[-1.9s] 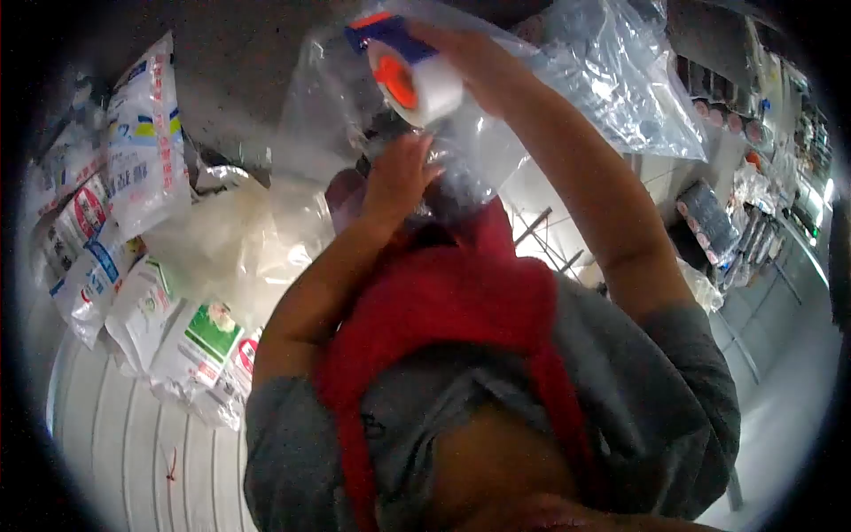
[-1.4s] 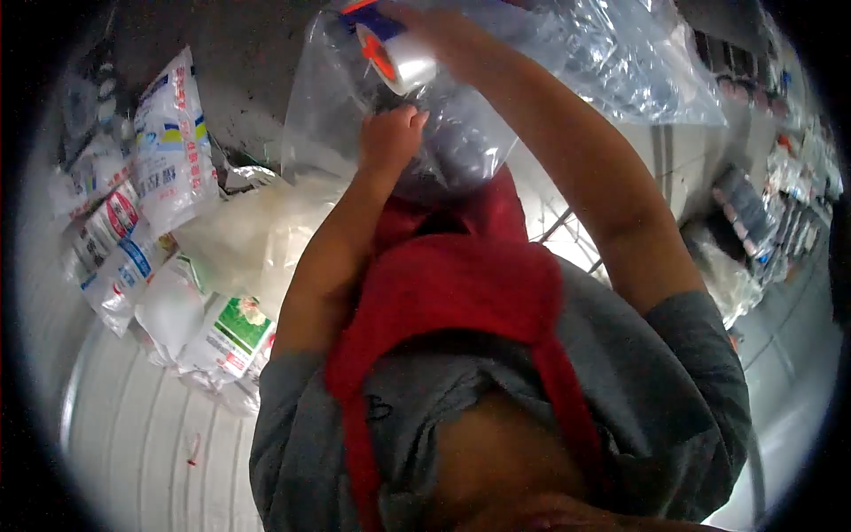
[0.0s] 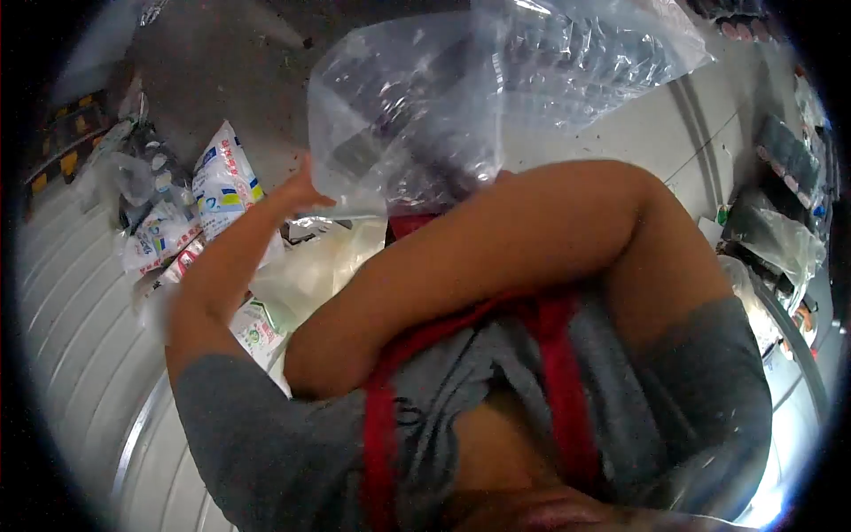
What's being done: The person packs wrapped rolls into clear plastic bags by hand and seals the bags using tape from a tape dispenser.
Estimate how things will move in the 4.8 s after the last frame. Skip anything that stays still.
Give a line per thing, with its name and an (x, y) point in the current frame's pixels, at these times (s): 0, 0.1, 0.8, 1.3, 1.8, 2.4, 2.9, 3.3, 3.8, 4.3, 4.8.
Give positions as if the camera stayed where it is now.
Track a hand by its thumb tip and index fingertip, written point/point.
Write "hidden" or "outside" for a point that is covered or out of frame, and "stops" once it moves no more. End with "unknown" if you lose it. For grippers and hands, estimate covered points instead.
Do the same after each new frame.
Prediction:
blue and orange tape dispenser: (314, 342) (313, 369) (181, 258) (182, 252) (190, 234) (187, 218) (180, 195) (180, 170) (176, 189) (173, 207) (177, 169)
clear plastic bag of rolls: (410, 120) (425, 106) (407, 110) (377, 152) (380, 151) (386, 146) (397, 138) (397, 138) (383, 142) (391, 136) (399, 128)
left hand: (331, 198)/(313, 152) (332, 196)/(321, 172) (313, 146)/(327, 106) (283, 191)/(307, 181) (286, 173)/(310, 173) (294, 150)/(318, 149) (342, 151)/(359, 153) (349, 142)/(374, 134) (304, 194)/(324, 195) (318, 134)/(321, 128) (383, 100)/(380, 94)
right hand: (331, 405)/(327, 390) (332, 402)/(325, 390) (391, 201)/(393, 179) (372, 232)/(375, 215) (385, 235)/(388, 218) (382, 237)/(385, 218) (399, 223)/(399, 213) (395, 222)/(394, 216) (385, 227)/(385, 216) (400, 215)/(395, 209) (433, 143)/(430, 154)

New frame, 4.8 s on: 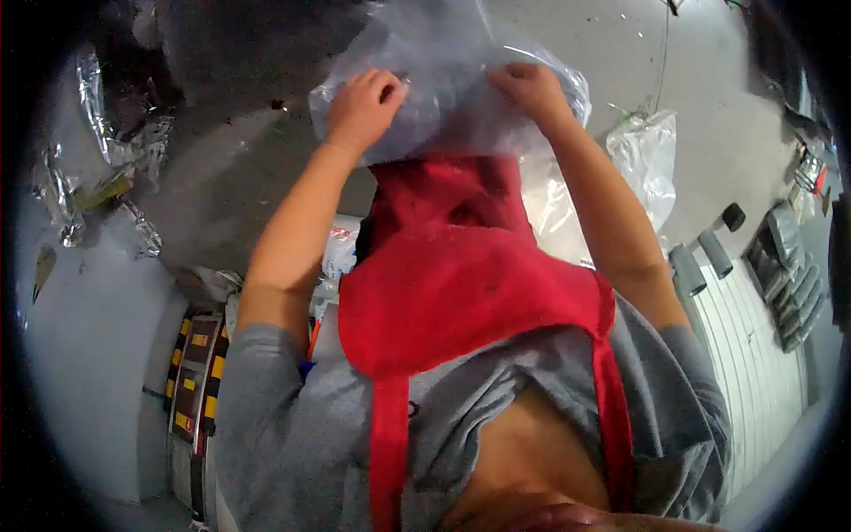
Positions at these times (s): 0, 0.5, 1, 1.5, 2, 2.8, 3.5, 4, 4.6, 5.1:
blue and orange tape dispenser: (316, 346) (298, 336) (309, 346) (325, 343) (355, 337) (352, 345) (331, 335) (318, 328) hidden hidden
clear plastic bag of rolls: (448, 93) (444, 99) (452, 107) (462, 115) (496, 114) (477, 120) (479, 132) (460, 100) (493, 108) (499, 107)
left hand: (403, 88)/(392, 86) (389, 135)/(401, 156) (442, 165)/(454, 171) (439, 116)/(436, 99) (447, 24)/outside (476, 46)/(492, 17) (483, 135)/(510, 123) (455, 174)/(475, 160) (451, 150)/(473, 134) (442, 68)/(469, 61)
right hand: (494, 74)/(500, 83) (506, 115)/(499, 116) (515, 132)/(505, 134) (504, 114)/(500, 116) (485, 167)/(481, 135) (481, 166)/(476, 131) (481, 149)/(475, 115) (600, 111)/(595, 85) (574, 82)/(567, 69) (569, 68)/(572, 57)

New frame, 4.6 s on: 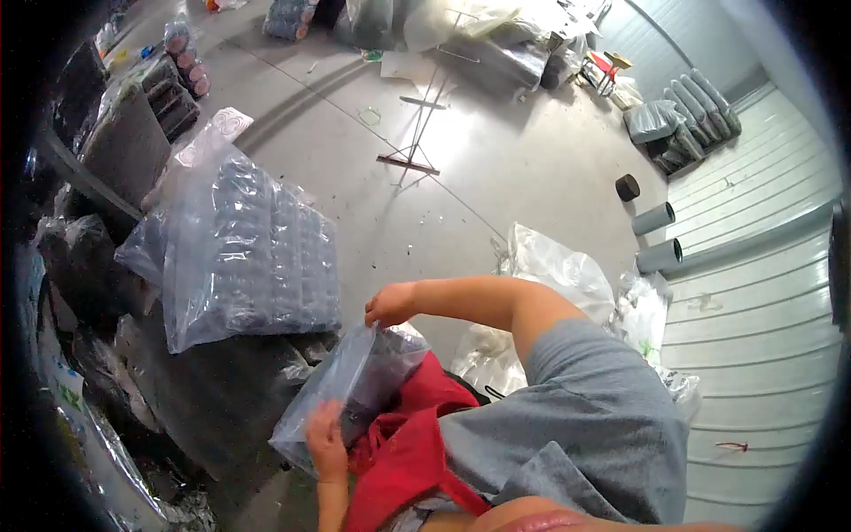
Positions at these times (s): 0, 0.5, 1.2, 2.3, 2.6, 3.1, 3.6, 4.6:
clear plastic bag of rolls: (350, 388) (349, 386) (333, 382) (350, 389) (347, 395) (335, 394) stops
left hand: (342, 424)/(342, 410) (297, 394)/(301, 383) (279, 369)/(281, 358) (391, 428)/(395, 414) (385, 429)/(391, 417) (386, 423)/(387, 405) (338, 395)/(335, 376) (278, 424)/(274, 423)
right hand: (381, 330)/(373, 327) (373, 325)/(369, 317) (371, 313)/(368, 306) (423, 313)/(406, 313) (393, 304)/(387, 301) (394, 363)/(359, 349) (376, 412)/(353, 415) (389, 416)/(370, 423)

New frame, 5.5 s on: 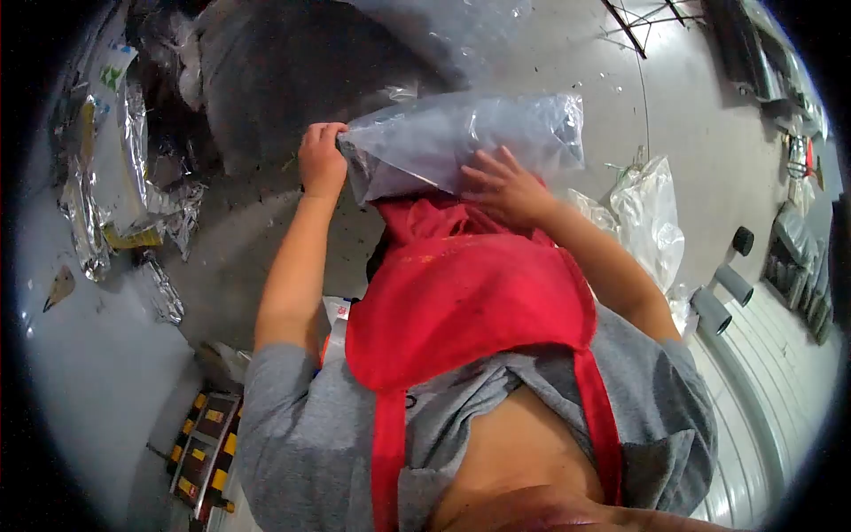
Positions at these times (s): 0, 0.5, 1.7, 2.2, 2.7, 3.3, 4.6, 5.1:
blue and orange tape dispenser: (334, 323) (373, 315) (483, 123) (468, 150) (480, 163) (480, 181) (478, 199) (525, 265)
clear plastic bag of rolls: (461, 144) (464, 128) (443, 144) (481, 130) (481, 130) (479, 111) (462, 112) (498, 199)
left hand: (344, 139)/(345, 128) (483, 189)/(503, 158) (440, 214)/(462, 213) (473, 88)/(468, 114) (471, 91)/(464, 102) (474, 113)/(488, 100) (444, 167)/(478, 147) (490, 254)/(502, 253)
right hand: (484, 210)/(467, 200) (414, 258)/(395, 238) (507, 136)/(493, 134) (484, 186)/(482, 168) (488, 185)/(485, 188) (485, 205)/(490, 193) (483, 174)/(472, 186) (547, 283)/(544, 252)

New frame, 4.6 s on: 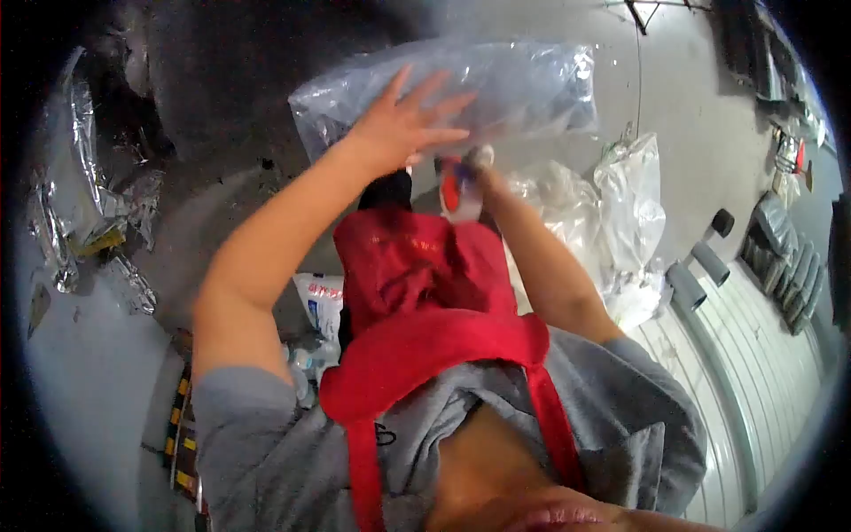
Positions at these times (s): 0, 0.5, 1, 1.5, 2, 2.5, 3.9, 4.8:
blue and orange tape dispenser: (459, 186) (515, 282) (571, 270) (597, 191) (592, 117) (458, 148) outside (272, 25)
clear plastic bag of rolls: (449, 100) (492, 221) (492, 221) (450, 173) (453, 145) (296, 192) (301, 148) (301, 148)
clear plastic bag of rolls: outside outside outside outside outside outside (583, 65) (503, 39)
left hand: (424, 161)/(466, 140) (479, 279)/(489, 266) (315, 267)/(323, 266) (325, 203)/(341, 199) (311, 186)/(342, 174) (207, 263)/(220, 250) (686, 104)/(686, 100) (685, 100)/(662, 84)
right hand: (466, 160)/(452, 170) (538, 301)/(535, 265) (591, 289)/(596, 262) (588, 186)/(602, 192) (580, 143)/(582, 140) (476, 170)/(490, 149) outside outside

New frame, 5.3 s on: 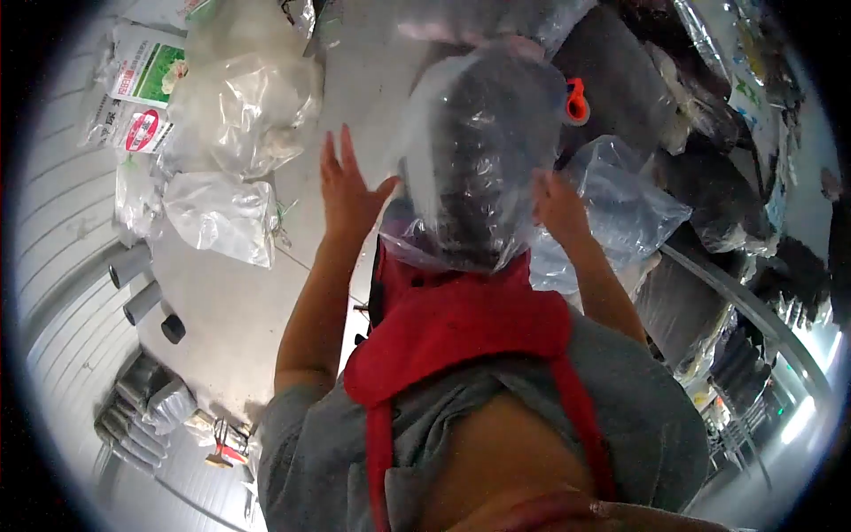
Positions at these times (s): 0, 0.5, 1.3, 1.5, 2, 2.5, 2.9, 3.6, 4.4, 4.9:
blue and orange tape dispenser: (574, 102) (574, 102) (574, 102) (574, 102) (574, 102) (571, 98) (583, 116) (428, 67) (429, 110) (438, 134)
clear plastic bag of rolls: (472, 160) (417, 179) (426, 169) (429, 164) (423, 151) (416, 155) stops
left hand: (386, 169)/(362, 134) (300, 194)/(300, 195) (323, 211)/(321, 206) (323, 203)/(311, 185) (399, 118)/(398, 106) (412, 154)/(413, 148) (420, 163)/(422, 152) (357, 52)/(372, 57) (400, 40)/(394, 43) (405, 52)/(410, 57)
right hand: (537, 185)/(539, 172) (584, 171)/(580, 167) (529, 134)/(533, 136) (547, 131)/(541, 131) (424, 242)/(398, 234) (573, 102)/(574, 99) (571, 112)/(581, 121) (420, 61)/(434, 48) (424, 83)/(438, 103) (438, 103)/(453, 121)

